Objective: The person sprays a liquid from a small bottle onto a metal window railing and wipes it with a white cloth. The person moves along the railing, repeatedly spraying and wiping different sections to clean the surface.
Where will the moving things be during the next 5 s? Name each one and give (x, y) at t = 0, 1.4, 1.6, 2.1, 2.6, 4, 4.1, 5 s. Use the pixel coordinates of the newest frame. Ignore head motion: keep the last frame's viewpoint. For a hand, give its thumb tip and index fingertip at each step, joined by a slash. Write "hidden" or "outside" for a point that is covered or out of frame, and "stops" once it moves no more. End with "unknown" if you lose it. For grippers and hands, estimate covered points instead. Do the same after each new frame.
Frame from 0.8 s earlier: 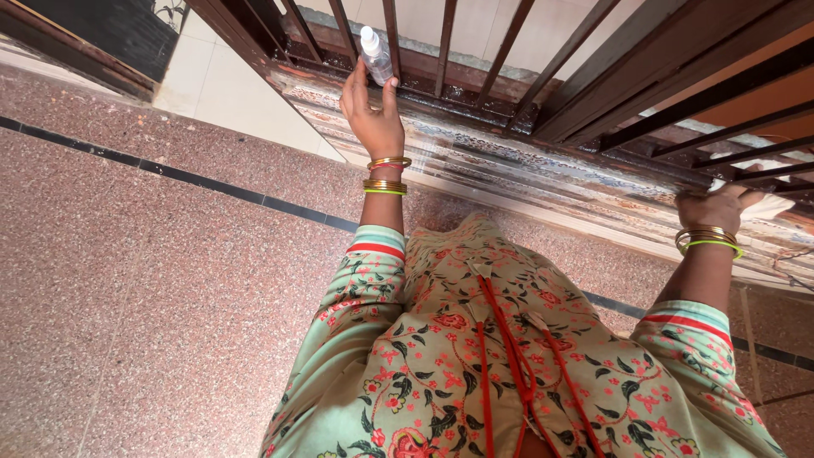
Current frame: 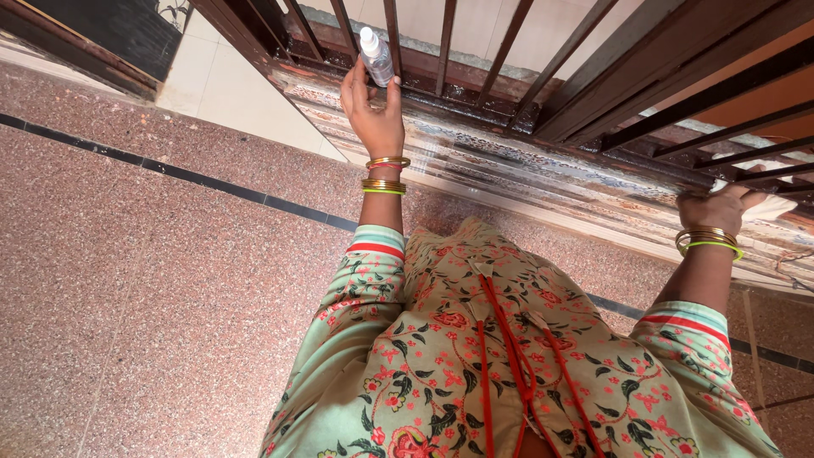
small clear spray bottle: (375, 56) (368, 49) (370, 50) (371, 56) (371, 80) (415, 67) stops
white cloth: (753, 197) (709, 169) (709, 170) (709, 170) (708, 172) (737, 196) stops
left hand: (397, 79)/(362, 55) (383, 77)/(355, 54) (385, 78)/(355, 53) (390, 81)/(354, 58) (393, 87)/(357, 71) (435, 87)/(397, 60) stops
right hand: (681, 197)/(740, 185) (641, 193)/(691, 176) (643, 194)/(707, 163) (644, 196)/(722, 151) (639, 187)/(688, 169) (697, 213)/(745, 182) (694, 212)/(742, 185) (688, 216)/(736, 188)

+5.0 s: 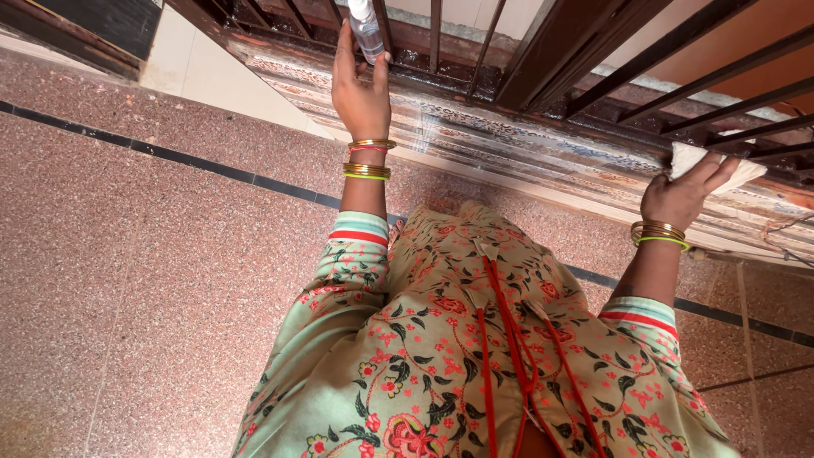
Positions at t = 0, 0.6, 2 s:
white cloth: (714, 167) (714, 167) (746, 174)
left hand: (387, 54)/(346, 22) (387, 54)/(343, 27) (359, 58)/(294, 11)
right hand: (668, 186)/(717, 156) (667, 184)/(720, 153) (684, 186)/(752, 160)

